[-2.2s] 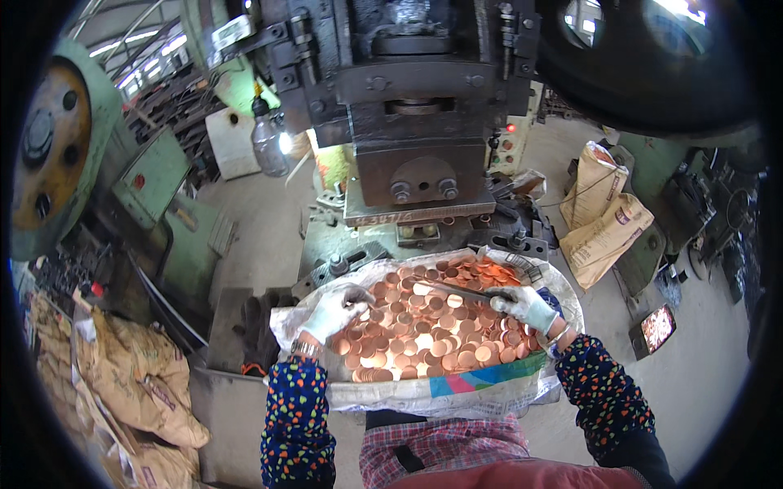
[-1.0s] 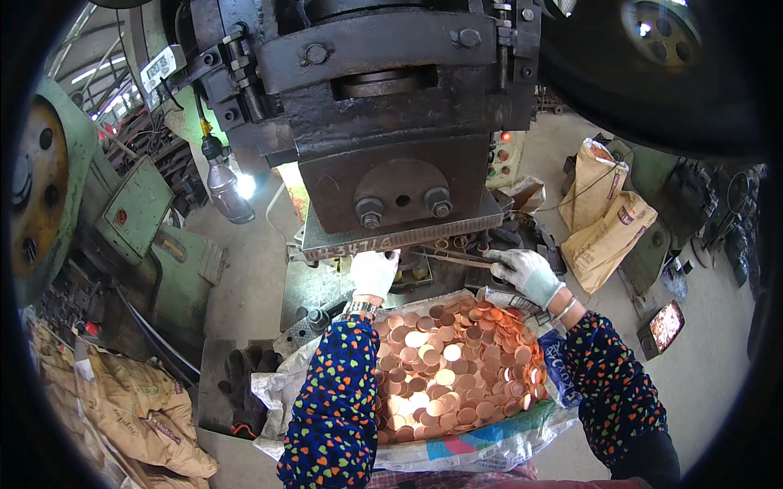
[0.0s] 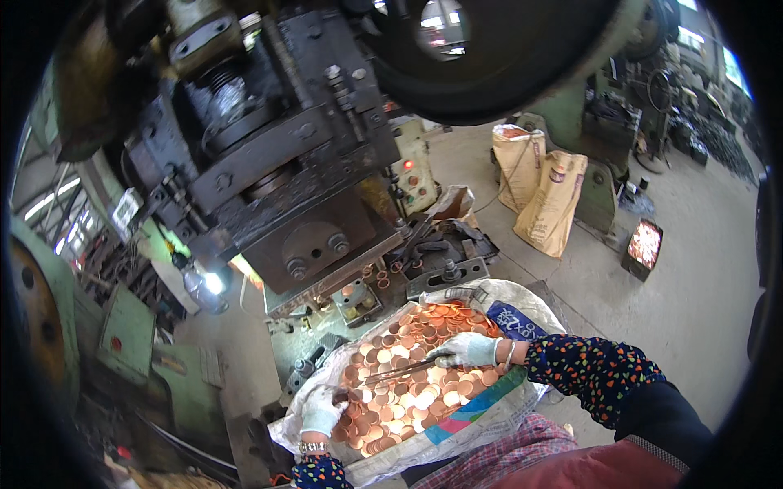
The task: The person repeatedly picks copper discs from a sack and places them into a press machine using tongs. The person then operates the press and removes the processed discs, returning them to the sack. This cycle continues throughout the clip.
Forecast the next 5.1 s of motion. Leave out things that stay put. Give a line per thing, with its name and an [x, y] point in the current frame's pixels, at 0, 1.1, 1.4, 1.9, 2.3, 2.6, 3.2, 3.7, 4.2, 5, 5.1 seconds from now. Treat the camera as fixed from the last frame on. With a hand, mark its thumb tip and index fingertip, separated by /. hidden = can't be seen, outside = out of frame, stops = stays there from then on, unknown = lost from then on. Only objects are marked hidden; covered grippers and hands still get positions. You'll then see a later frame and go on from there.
metal tongs: [401, 370] [426, 326] [396, 283] [390, 270] [397, 264] [395, 278] [390, 282] [386, 284] [383, 293] [422, 342] [420, 350]
copper disc: hidden hidden hidden [361, 397] [344, 315] [345, 310] [346, 300] [348, 292] stops
left hand: [347, 404]/[344, 392] [356, 400]/[350, 394] [359, 401]/[358, 396] [359, 391]/[359, 385] [339, 316]/[338, 315] [350, 301]/[338, 308] [347, 333]/[344, 328] [367, 395]/[362, 381] [367, 386]/[359, 373] [358, 372]/[356, 366] [357, 372]/[355, 366]
right hand: [438, 362]/[429, 357] [441, 333]/[433, 325] [427, 282]/[421, 272] [414, 267]/[407, 258] [411, 268]/[406, 258] [425, 276]/[418, 267] [419, 283]/[410, 270] [426, 294]/[411, 275] [419, 293]/[414, 283] [467, 357]/[451, 348] [466, 365]/[450, 355]

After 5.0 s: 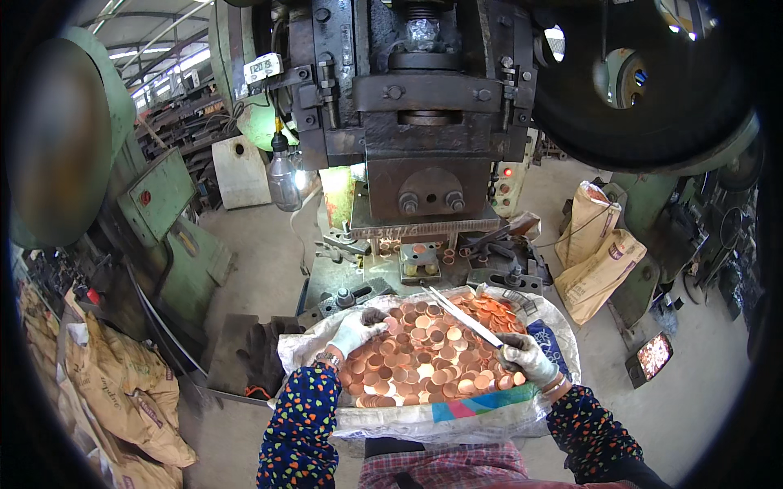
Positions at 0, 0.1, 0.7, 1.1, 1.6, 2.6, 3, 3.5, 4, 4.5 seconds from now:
metal tongs: [470, 320] [465, 327] [465, 342] [471, 261] [470, 247] [440, 326] [425, 339] [442, 337] [463, 284] [471, 245]
copper disc: [390, 324] [390, 323] [388, 322] [390, 287] [401, 258] [418, 249] [418, 249] hidden hidden hidden
copper disc: hidden hidden hidden hidden hidden hidden hidden hidden [381, 319] [394, 267]
left hand: [386, 326]/[386, 320] [386, 326]/[385, 320] [383, 324]/[383, 319] [382, 290]/[381, 286] [397, 259]/[390, 257] [381, 347]/[379, 324] [371, 354]/[367, 341] [383, 342]/[379, 335] [374, 321]/[373, 316] [388, 268]/[386, 267]
right hand: [504, 350]/[489, 339] [499, 357]/[485, 344] [492, 354]/[482, 340] [497, 274]/[493, 262] [484, 255]/[482, 244] [467, 335]/[461, 325] [458, 350]/[452, 340] [464, 349]/[460, 339] [494, 298]/[492, 288] [482, 253]/[479, 242]

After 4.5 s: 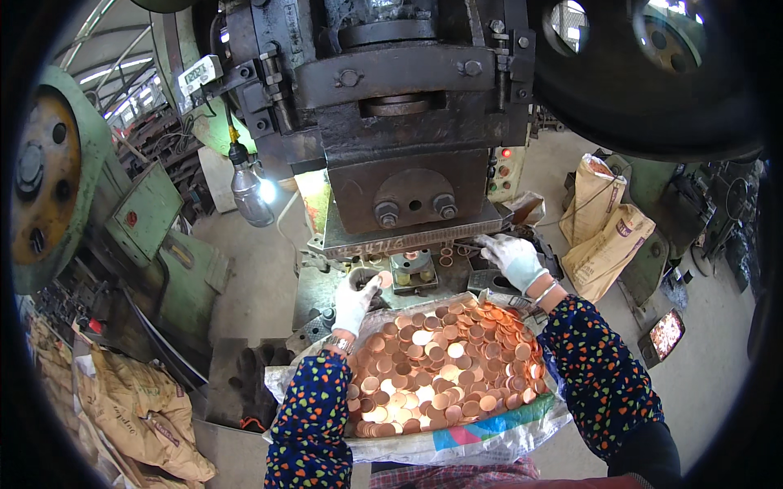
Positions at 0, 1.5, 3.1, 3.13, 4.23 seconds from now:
metal tongs: [470, 244] [449, 269] [451, 350] [454, 344] [465, 261]
copper disc: [384, 279] [410, 255] hidden hidden hidden
left hand: [378, 278]/[376, 276] [387, 341]/[384, 328] [361, 368]/[355, 358] [361, 368]/[354, 357] [410, 264]/[391, 266]
right hand: [483, 254]/[479, 240] [484, 280]/[481, 267] [499, 365]/[490, 352] [502, 358]/[494, 346] [497, 271]/[493, 259]

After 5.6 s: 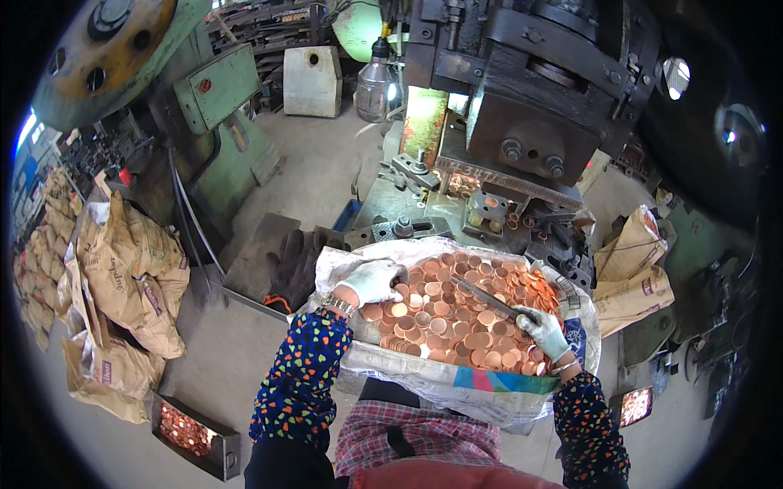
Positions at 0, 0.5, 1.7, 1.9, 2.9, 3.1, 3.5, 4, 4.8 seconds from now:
metal tongs: [489, 300] [490, 298] [541, 224] [532, 229] [487, 294] [477, 301] [467, 297] [499, 293] [533, 223]
copper disc: [401, 290] [410, 284] [476, 208] hidden hidden hidden hidden hidden hidden
left hand: [402, 298]/[405, 277] [406, 286]/[406, 278] [470, 204]/[457, 199] [471, 208]/[463, 203] [396, 301]/[407, 279] [392, 299]/[393, 281] [399, 294]/[403, 281] [410, 281]/[404, 268] [449, 215]/[447, 213]
right hand: [520, 319]/[517, 309] [520, 317]/[520, 305] [557, 240]/[556, 229] [557, 250]/[556, 240] [507, 310]/[502, 299] [501, 321]/[495, 307] [499, 317]/[492, 307] [519, 317]/[513, 297] [546, 236]/[547, 224]

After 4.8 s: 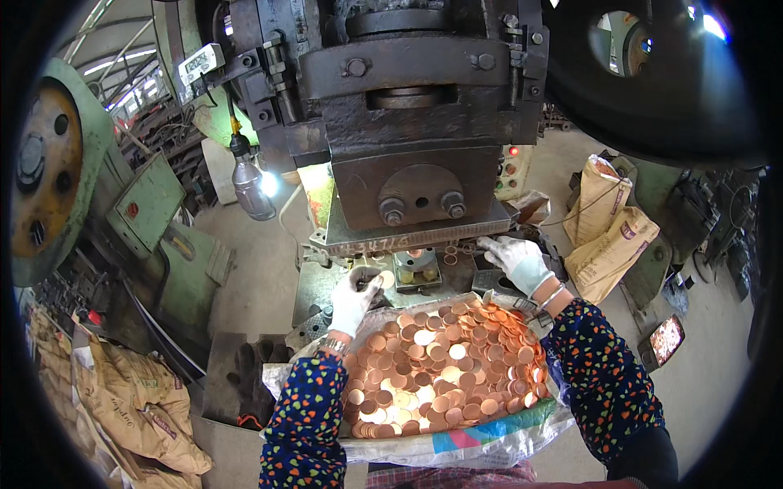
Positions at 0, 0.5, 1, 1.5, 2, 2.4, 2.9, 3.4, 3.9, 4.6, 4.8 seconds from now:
metal tongs: [470, 248] [464, 263] [446, 289] [460, 352] [461, 360] [469, 347] [470, 257] [482, 246] [474, 252] [441, 289] [456, 292]
copper disc: [385, 279] [410, 254] [415, 251] [415, 251] hidden hidden hidden hidden hidden hidden hidden
copper disc: hidden hidden hidden hidden hidden hidden hidden [399, 262] [416, 252] stops
left hand: [379, 278]/[377, 276] [413, 255]/[396, 258] [399, 285]/[397, 277] [339, 397]/[337, 376] [357, 374]/[350, 363] [358, 378]/[356, 363] [360, 373]/[350, 357] [392, 262]/[386, 258] [411, 253]/[395, 254] [395, 292]/[392, 283] [379, 353]/[378, 341]
right hand: [488, 257]/[485, 243] [500, 275]/[496, 262] [491, 303]/[484, 290] [504, 359]/[497, 349] [499, 367]/[497, 355] [510, 356]/[506, 345] [506, 271]/[502, 256] [500, 253]/[497, 240] [500, 264]/[495, 250] [489, 302]/[484, 289] [495, 305]/[490, 291]

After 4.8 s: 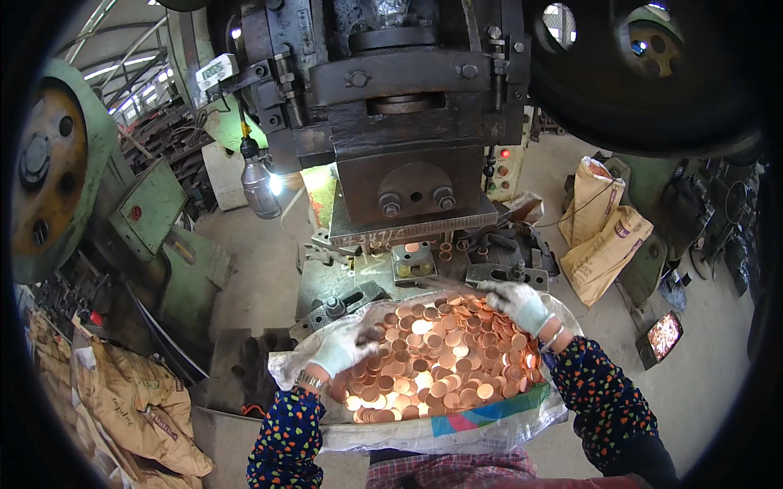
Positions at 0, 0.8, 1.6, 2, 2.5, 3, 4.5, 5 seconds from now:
metal tongs: [450, 286] [442, 334] [452, 350] [481, 281] [466, 240] [470, 252] [464, 243] [496, 236]
copper disc: hidden hidden hidden [376, 332] [392, 286] hidden hidden hidden
left hand: [377, 346]/[376, 335] [373, 367]/[365, 339] [373, 350]/[369, 342] [365, 339]/[365, 333] [388, 287]/[383, 282] [408, 248]/[395, 250] [353, 374]/[335, 355] [343, 357]/[335, 355]
right hand: [488, 298]/[483, 286] [474, 343]/[467, 331] [496, 369]/[486, 356] [521, 297]/[514, 287] [481, 249]/[480, 238] [502, 264]/[499, 251] [488, 248]/[490, 246] [513, 245]/[511, 239]

